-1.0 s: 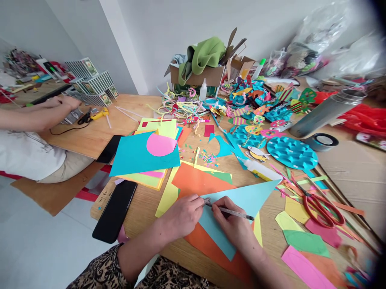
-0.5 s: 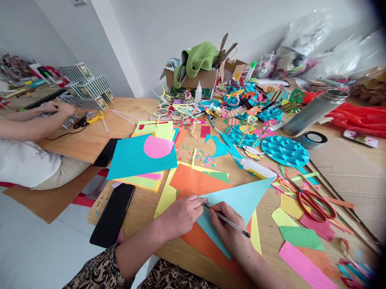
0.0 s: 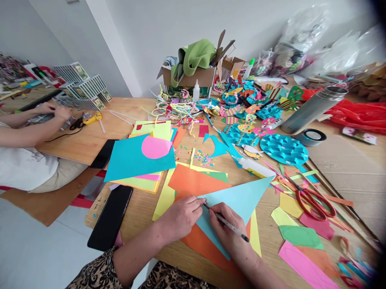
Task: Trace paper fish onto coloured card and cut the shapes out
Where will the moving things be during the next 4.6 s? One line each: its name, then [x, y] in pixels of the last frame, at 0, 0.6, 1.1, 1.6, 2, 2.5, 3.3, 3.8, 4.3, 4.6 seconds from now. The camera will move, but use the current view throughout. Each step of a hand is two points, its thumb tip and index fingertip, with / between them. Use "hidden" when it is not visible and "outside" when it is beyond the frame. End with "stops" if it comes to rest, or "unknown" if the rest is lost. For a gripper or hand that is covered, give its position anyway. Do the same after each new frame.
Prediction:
pen: [227, 222] [233, 220] [234, 217] [237, 215] [239, 213] [238, 212] [218, 262] [227, 288] outside outside
paper fish template: [203, 201] hidden hidden hidden hidden hidden [195, 205] [195, 205] [198, 206] [197, 209]
left hand: [193, 213]/[202, 212] [198, 212]/[206, 208] [200, 212]/[208, 205] [201, 212]/[208, 205] [202, 211]/[209, 204] [202, 211]/[209, 205] [186, 210]/[190, 202] [186, 209]/[190, 206] [185, 210]/[189, 210] [186, 211]/[188, 213]
right hand: [211, 211]/[212, 216] [214, 209]/[215, 216] [214, 208]/[216, 216] [217, 206]/[218, 215] [217, 206]/[219, 215] [218, 206]/[220, 214] [210, 208]/[206, 200] [213, 208]/[201, 202] [213, 210]/[204, 204] [214, 213]/[205, 209]

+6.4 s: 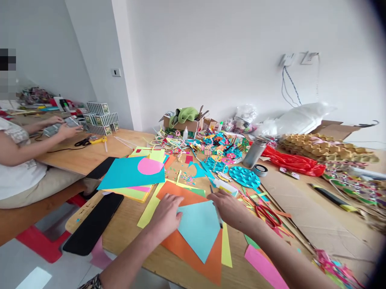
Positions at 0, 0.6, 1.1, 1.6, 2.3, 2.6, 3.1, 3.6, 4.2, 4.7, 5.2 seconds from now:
light blue triangular card: [201, 223] [201, 223] [201, 223] [202, 221] [202, 227] [202, 229] [214, 208] [211, 182] [198, 170] [191, 170] [188, 170]
pen: [216, 207] [204, 186] stops
red-handled scissors: [263, 211] [263, 211] [262, 212] [278, 207] [279, 218] [265, 220] [276, 233] [252, 212] [246, 191] [211, 215] [210, 216]
left hand: [178, 212]/[185, 203] [184, 217]/[190, 211] [201, 209]/[205, 206] [218, 211]/[219, 196] [224, 213]/[221, 203] [232, 224]/[230, 207] [238, 178]/[230, 175] [209, 143]/[207, 145] [196, 177]/[195, 177] [190, 175]/[188, 171] [187, 174]/[184, 168]
right hand: [217, 203]/[208, 203] [229, 190]/[223, 187] [265, 212]/[265, 214] [279, 212]/[279, 213] [259, 214]/[267, 221] [247, 217]/[256, 225] [255, 223]/[257, 227] [233, 200]/[242, 202] [234, 179]/[232, 182] [199, 204]/[201, 220] [197, 203]/[202, 223]

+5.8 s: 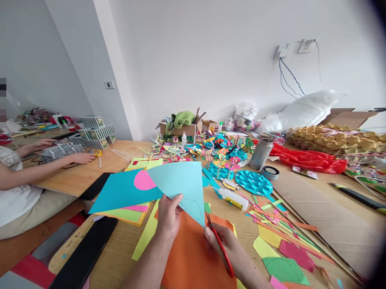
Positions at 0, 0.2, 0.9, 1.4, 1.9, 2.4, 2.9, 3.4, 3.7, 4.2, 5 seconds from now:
light blue triangular card: [183, 185] [174, 182] [178, 187] [180, 188] [177, 187] [179, 188] [183, 187] [187, 188] [188, 188] [190, 189] [193, 191]
left hand: [184, 193]/[179, 184] [180, 190]/[174, 181] [187, 194]/[181, 184] [187, 195]/[180, 184] [188, 195]/[180, 183] [189, 195]/[181, 183] [191, 196]/[183, 185] [193, 197]/[188, 188] [193, 197]/[190, 191] [195, 199]/[192, 194] [196, 200]/[192, 194]
right hand: [202, 226]/[210, 244] [203, 225]/[208, 244] [204, 222]/[208, 244] [205, 219]/[208, 244] [205, 221]/[211, 248] [205, 221]/[212, 249] [206, 221]/[213, 250] [204, 224]/[214, 252] [203, 226]/[215, 254] [202, 227]/[215, 255] [202, 229]/[216, 256]

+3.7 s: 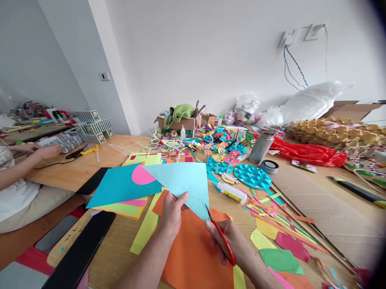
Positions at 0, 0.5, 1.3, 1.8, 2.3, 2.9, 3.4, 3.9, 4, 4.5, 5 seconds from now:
light blue triangular card: [186, 183] [188, 184] [192, 186] [193, 188] [195, 191] [197, 191] [202, 196] [202, 198] [202, 196] stops
left hand: [191, 191]/[189, 186] [193, 193]/[190, 188] [194, 195]/[191, 189] [195, 196]/[193, 192] [197, 199]/[195, 194] [197, 202]/[196, 196] [204, 218]/[201, 198] [204, 219]/[202, 199] [205, 219]/[203, 199] [207, 219]/[203, 200] [208, 219]/[205, 201]
right hand: [201, 220]/[213, 247] [200, 221]/[212, 248] [200, 224]/[213, 249] [199, 226]/[213, 250] [199, 231]/[215, 252] [200, 229]/[217, 254] [199, 231]/[214, 252] [199, 227]/[212, 250] [199, 228]/[211, 249] [203, 225]/[211, 250] [206, 226]/[212, 251]

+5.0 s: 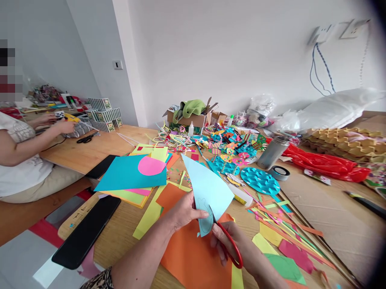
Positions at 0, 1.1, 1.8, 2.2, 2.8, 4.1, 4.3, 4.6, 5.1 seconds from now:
light blue triangular card: [207, 191] [216, 194] [215, 198] [216, 199] [218, 196] [216, 198] [215, 195] stops
red-handled scissors: [226, 236] [227, 237] [225, 234] [225, 233] [226, 233] [232, 233] [230, 231] [231, 227] [236, 229]
left hand: [213, 216]/[210, 198] [217, 222]/[214, 203] [217, 220]/[216, 203] [214, 211]/[210, 200] [214, 213]/[210, 201] [209, 214]/[213, 192] [210, 213]/[212, 191] [211, 216]/[213, 192] [211, 223]/[217, 199]
right hand: [210, 223]/[213, 247] [212, 223]/[215, 244] [209, 221]/[215, 246] [207, 220]/[215, 245] [207, 223]/[217, 245] [210, 216]/[220, 249] [207, 215]/[222, 251] [207, 219]/[228, 248] [213, 222]/[233, 248]

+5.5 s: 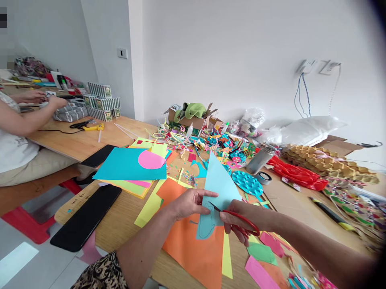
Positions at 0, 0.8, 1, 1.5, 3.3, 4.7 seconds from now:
light blue triangular card: [219, 190] [220, 193] [221, 194] [223, 197] [228, 211] [144, 156]
red-handled scissors: [236, 219] [236, 221] [236, 222] [238, 224] [260, 204] [196, 210]
small light blue fish cut-out: hidden hidden hidden hidden [202, 226] [154, 197]
left hand: [214, 215]/[218, 196] [215, 219]/[220, 199] [215, 221]/[221, 202] [215, 224]/[223, 205] [210, 220]/[217, 198] [151, 186]/[147, 174]
right hand: [219, 213]/[230, 235] [219, 216]/[234, 239] [219, 222]/[235, 240] [219, 226]/[240, 240] [240, 196]/[246, 208] [181, 206]/[190, 212]

